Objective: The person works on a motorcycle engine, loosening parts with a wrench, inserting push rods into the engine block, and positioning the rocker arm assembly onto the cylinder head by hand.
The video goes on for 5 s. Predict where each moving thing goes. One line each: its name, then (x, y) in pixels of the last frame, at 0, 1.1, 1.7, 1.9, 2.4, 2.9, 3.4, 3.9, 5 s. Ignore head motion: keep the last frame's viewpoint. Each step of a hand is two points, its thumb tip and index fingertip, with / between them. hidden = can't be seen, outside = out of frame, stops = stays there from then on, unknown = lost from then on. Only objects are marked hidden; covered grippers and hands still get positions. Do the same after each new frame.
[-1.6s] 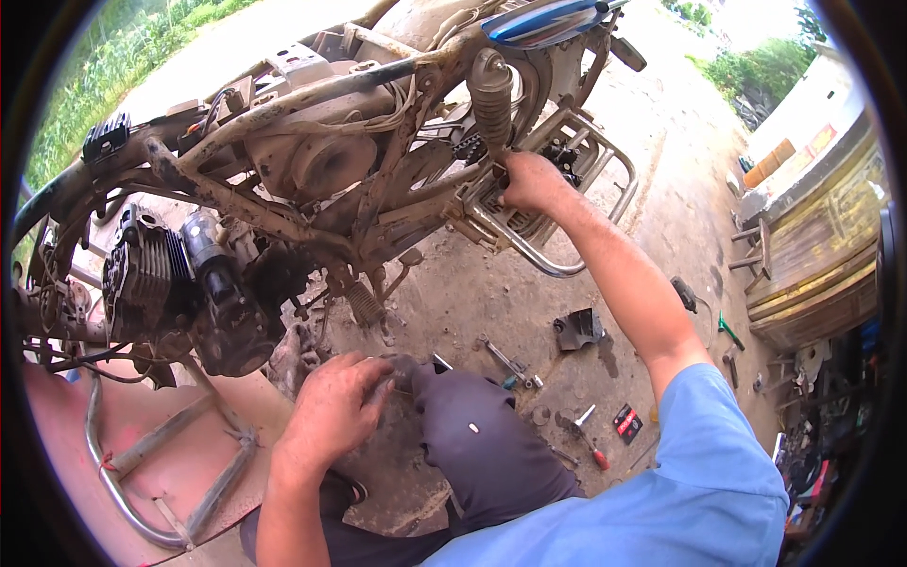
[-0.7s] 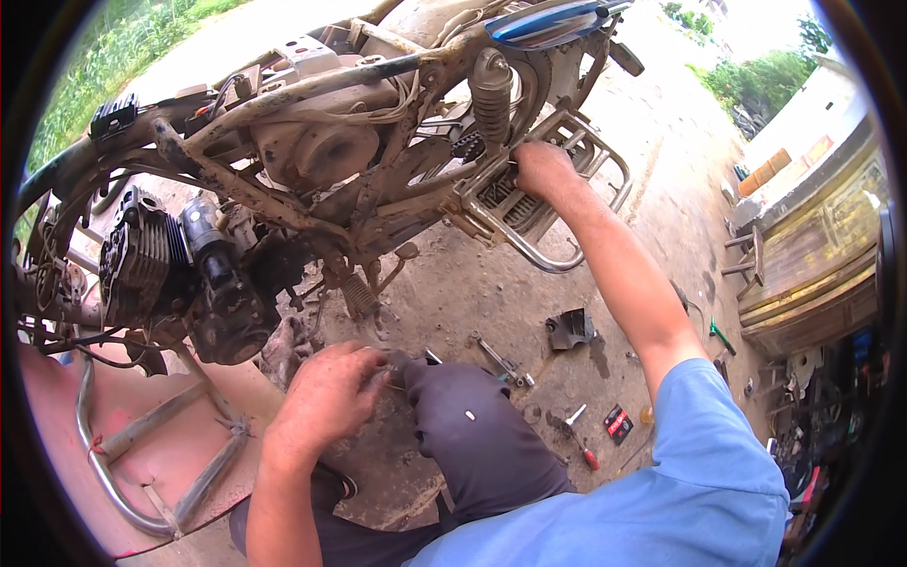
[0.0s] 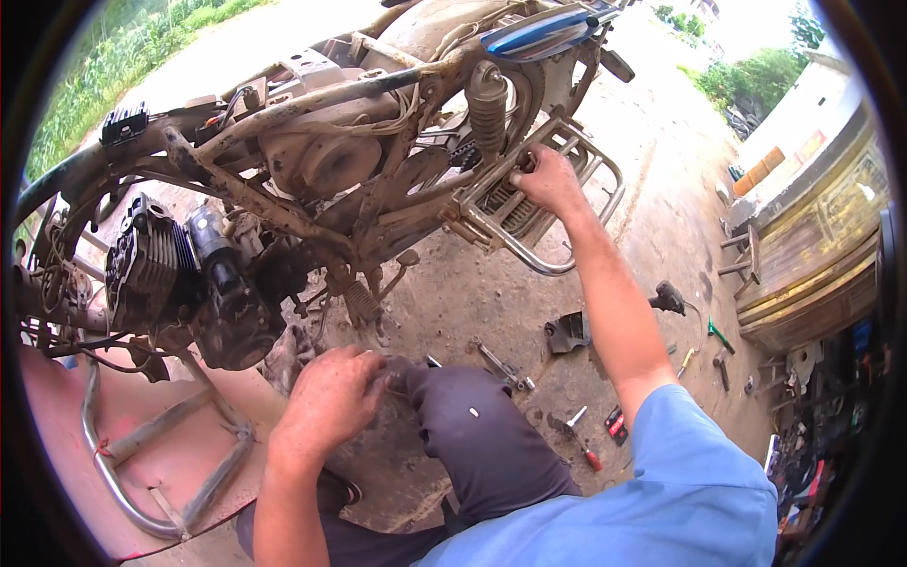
black rocker arm assembly: (551, 172) (551, 172) (551, 172) (551, 172) (551, 172) (551, 172) (547, 164) (563, 242) (495, 343)
left hand: (383, 383)/(379, 367) (358, 404)/(356, 386) (345, 399)/(339, 383) (355, 392)/(353, 378) (405, 377)/(401, 362) (407, 371)/(405, 355) (395, 372)/(389, 355) (362, 372)/(359, 352) (326, 406)/(325, 391)
right hand: (510, 178)/(517, 164) (470, 341)/(472, 339) (472, 334)/(476, 328) (496, 330)/(498, 337) (572, 252)/(551, 256) (532, 183)/(570, 150) (537, 184)/(563, 160) (564, 279)/(573, 226) (483, 355)/(505, 356)

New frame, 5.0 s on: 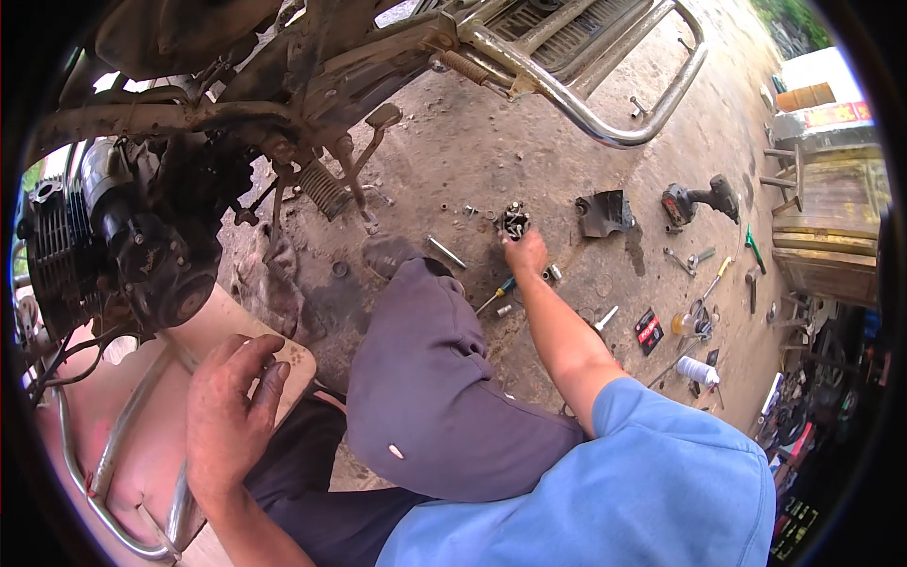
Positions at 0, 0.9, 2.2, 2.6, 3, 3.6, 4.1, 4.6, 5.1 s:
chrome folding side rack: (588, 57) (642, 7) outside stops
thin steel push rod: hidden (717, 199) (631, 106) (623, 116) (597, 99) (650, 20) (632, 9) outside outside
left hand: (275, 370)/(271, 347) (350, 335)/(347, 303) (402, 103)/(402, 83) outside outside outside (522, 69)/(501, 16) (520, 68)/(500, 22) (510, 65)/(489, 19)
right hand: (500, 235)/(527, 236) (675, 60)/(652, 85) (536, 79)/(511, 99) (530, 86)/(500, 106) (503, 85)/(501, 99) (608, 6)/(581, 12) (610, 14)/(588, 9) outside outside/(573, 4)

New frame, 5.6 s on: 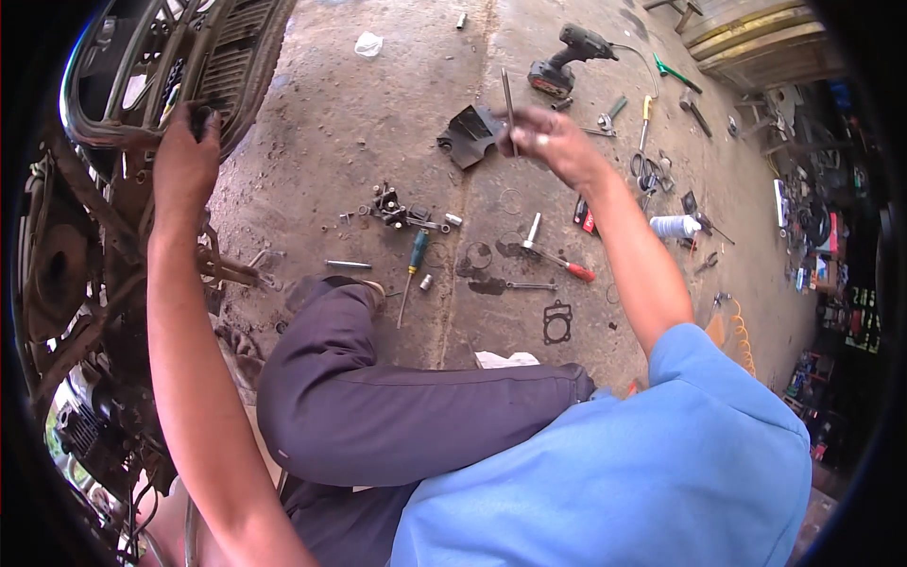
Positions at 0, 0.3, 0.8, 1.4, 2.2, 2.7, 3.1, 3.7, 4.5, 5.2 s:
chrome folding side rack: (135, 68) (135, 68) (135, 68) (135, 68) (135, 68) (135, 68) (135, 68) (135, 68) (135, 68) (149, 12)
thin steel push rod: (509, 108) (536, 298) (539, 326) (539, 326) (539, 326) (539, 326) (539, 326) (539, 326) (539, 326) hidden
thin steel push rod: hidden hidden hidden hidden hidden hidden (256, 119) (260, 118) (114, 413) (143, 483)
green and yellow handled screwdriver: (414, 266) (414, 266) (414, 266) (410, 273) (275, 5) (255, 20) (239, 55) (482, 229) (447, 321) (456, 318)
left hand: (219, 108)/(204, 101) (227, 100)/(210, 92) (227, 100)/(201, 96) (206, 282)/(191, 263) (236, 195)/(221, 172) (245, 174)/(223, 161) (234, 149)/(211, 128) (213, 152)/(218, 132) (130, 410)/(138, 396) (145, 490)/(179, 477)
right hand: (517, 138)/(500, 121) (543, 301)/(540, 297) (533, 308)/(528, 301) (424, 273)/(415, 265) outside/(312, 4) (290, 12)/(291, 17) (277, 49)/(285, 43) (464, 195)/(465, 211) (453, 277)/(461, 275) (117, 118)/(120, 71)

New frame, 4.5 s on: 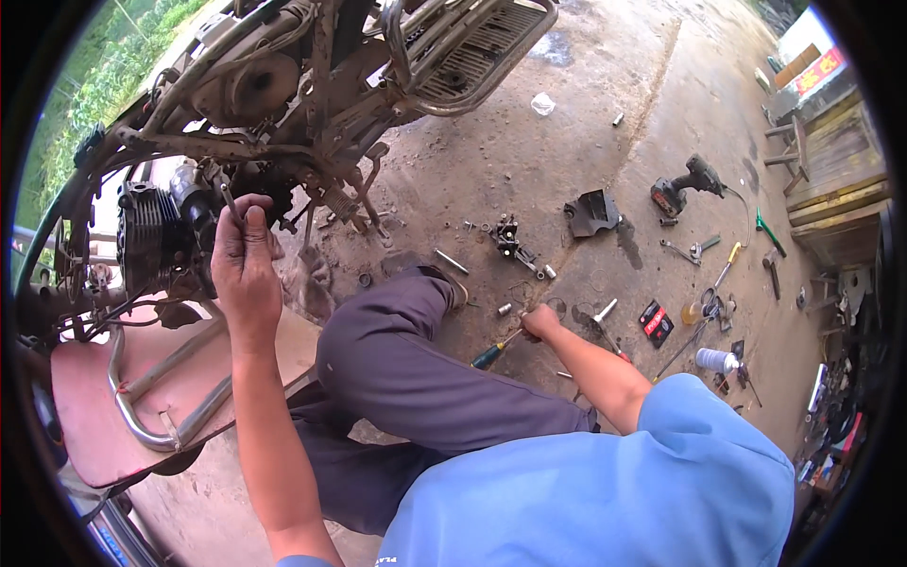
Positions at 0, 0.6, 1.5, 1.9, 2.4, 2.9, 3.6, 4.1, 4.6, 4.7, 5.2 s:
chrome folding side rack: (432, 35) outside (504, 52) (495, 55) stops
thin steel push rod: (231, 206) (198, 274) (287, 244) (267, 263) (256, 280) (281, 272) (241, 302) (250, 303) (252, 296) (254, 297) (247, 294)
green and yellow handled screwdriver: (499, 347) (476, 365) stops
left hand: (251, 214)/(264, 213) (199, 277)/(237, 296) (294, 267)/(296, 253) (269, 287)/(266, 268) (256, 302)/(251, 283) (284, 300)/(274, 278) (257, 337)/(245, 345) (248, 344)/(255, 340) (245, 345)/(255, 351) (255, 346)/(263, 351) (258, 346)/(266, 346)
right hand: (520, 316)/(526, 319) (395, 36)/(404, 8) (476, 87)/(458, 62) (478, 82)/(463, 76) (456, 83)/(449, 77) (451, 85)/(442, 78) (200, 259)/(242, 245) (211, 234)/(258, 239) (228, 213)/(272, 231) (227, 198)/(267, 226) (195, 187)/(236, 223)

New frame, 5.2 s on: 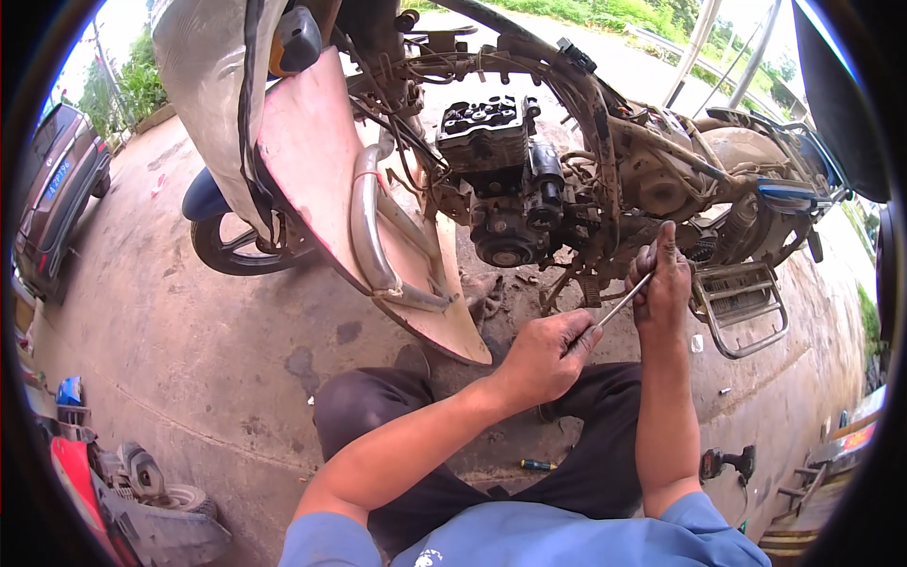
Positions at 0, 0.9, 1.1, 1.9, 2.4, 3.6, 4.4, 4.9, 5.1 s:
thin steel push rod: (624, 301) (615, 304) (606, 291) (537, 335) (594, 319) (566, 309) (490, 254) (483, 226) (507, 216)
left hand: (593, 330)/(588, 335) (576, 337)/(572, 334) (565, 333)/(556, 334) (535, 343)/(513, 346) (542, 340)/(521, 345) (549, 331)/(549, 335) (495, 241)/(503, 263) (482, 224)/(490, 247) (503, 241)/(509, 222)
right hand: (668, 225)/(652, 264) (673, 239)/(652, 268) (671, 248)/(650, 262) (590, 308)/(591, 293) (666, 285)/(644, 292) (581, 295)/(578, 296) (782, 354)/(777, 346) (558, 516)/(551, 523) (526, 546)/(524, 546)

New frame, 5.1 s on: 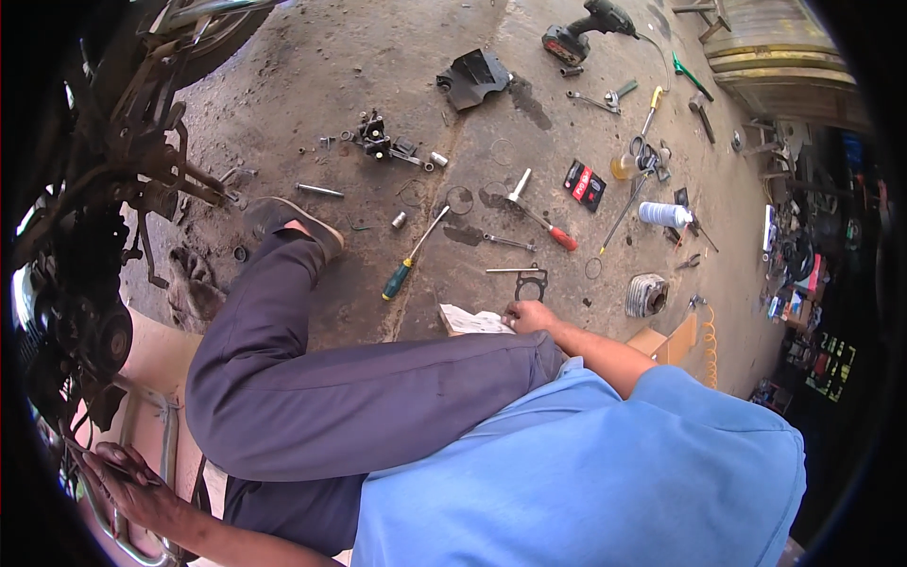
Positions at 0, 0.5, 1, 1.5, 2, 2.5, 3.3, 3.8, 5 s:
thin steel push rod: (513, 269) (447, 286) (101, 370) (114, 522) hidden hidden hidden hidden hidden
thin steel push rod: (82, 454) (95, 459) (117, 465) (97, 486) (102, 472) (108, 457) (93, 460) (98, 470) hidden
left hand: (99, 456)/(83, 430) (83, 422)/(89, 396) (92, 457)/(103, 444) (93, 485)/(97, 481) (118, 502)/(115, 494) (121, 473)/(111, 456) (109, 474)/(109, 461) (113, 484)/(119, 471) (149, 417)/(145, 413)
right hand: (502, 321)/(504, 317) (507, 275)/(500, 263) (204, 261)/(193, 247) (116, 461)/(119, 446) (125, 485)/(135, 469) (79, 428)/(84, 410) unknown

